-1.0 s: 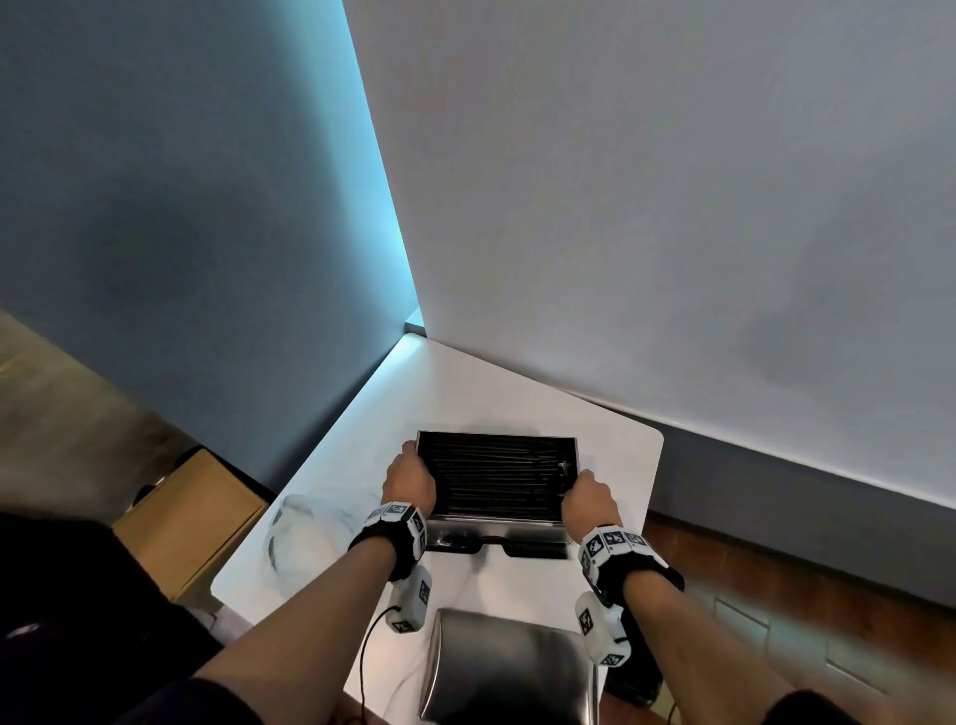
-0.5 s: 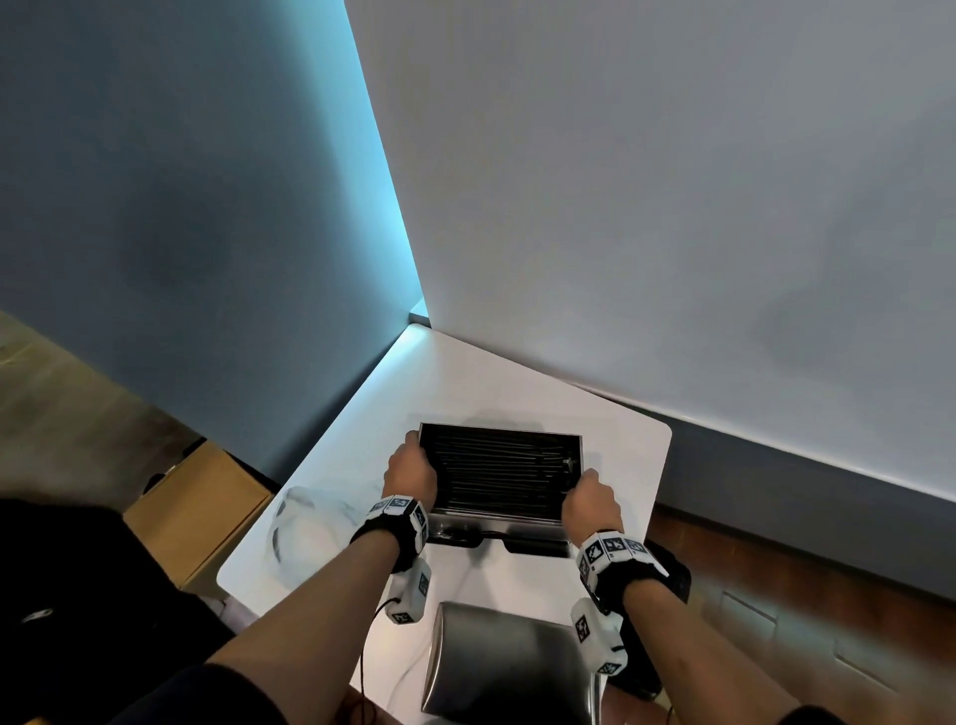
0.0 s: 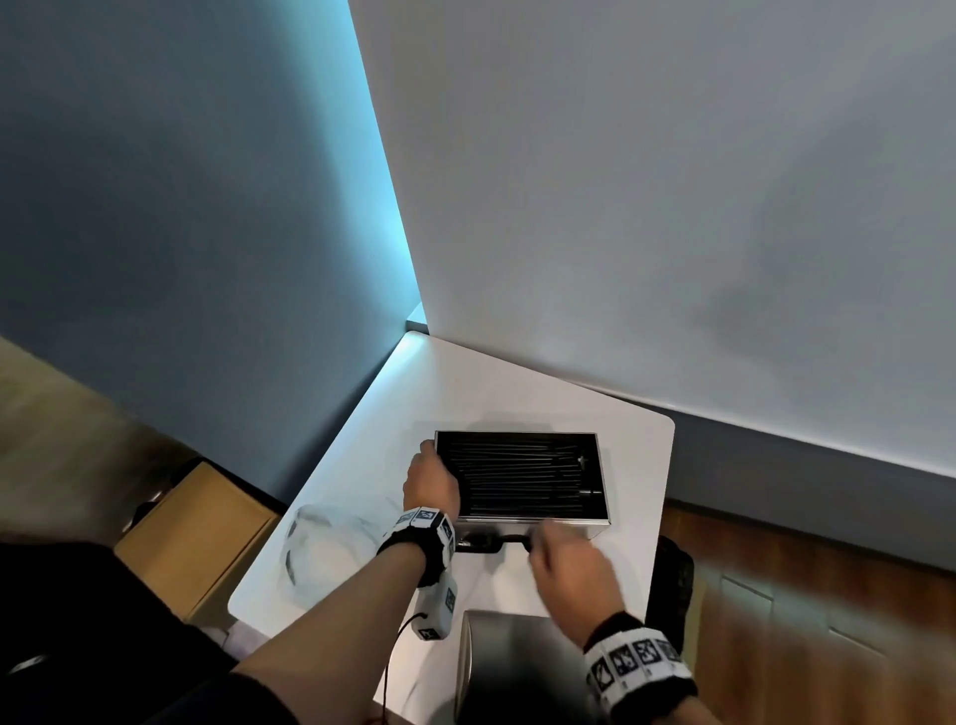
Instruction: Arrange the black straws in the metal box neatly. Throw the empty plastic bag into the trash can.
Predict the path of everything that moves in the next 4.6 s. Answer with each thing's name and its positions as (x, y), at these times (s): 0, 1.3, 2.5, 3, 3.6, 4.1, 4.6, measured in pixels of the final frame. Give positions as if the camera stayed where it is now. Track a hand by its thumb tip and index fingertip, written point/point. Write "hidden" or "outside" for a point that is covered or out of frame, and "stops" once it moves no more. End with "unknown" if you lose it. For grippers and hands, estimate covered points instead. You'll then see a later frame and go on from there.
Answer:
metal box of black straws: (520, 486) (522, 485) (515, 487) (479, 487) stops
clear empty plastic bag: (330, 550) (330, 550) (330, 550) (330, 550) (324, 564) (337, 579) (332, 563)
left hand: (435, 469)/(439, 458) (433, 469)/(437, 460) (421, 513)/(426, 514) outside outside outside outside
right hand: (536, 547)/(535, 541) (525, 574)/(518, 558) (598, 475)/(598, 464) (524, 449)/(531, 416) (349, 598)/(347, 511) (380, 588)/(344, 541) (349, 560)/(373, 546)

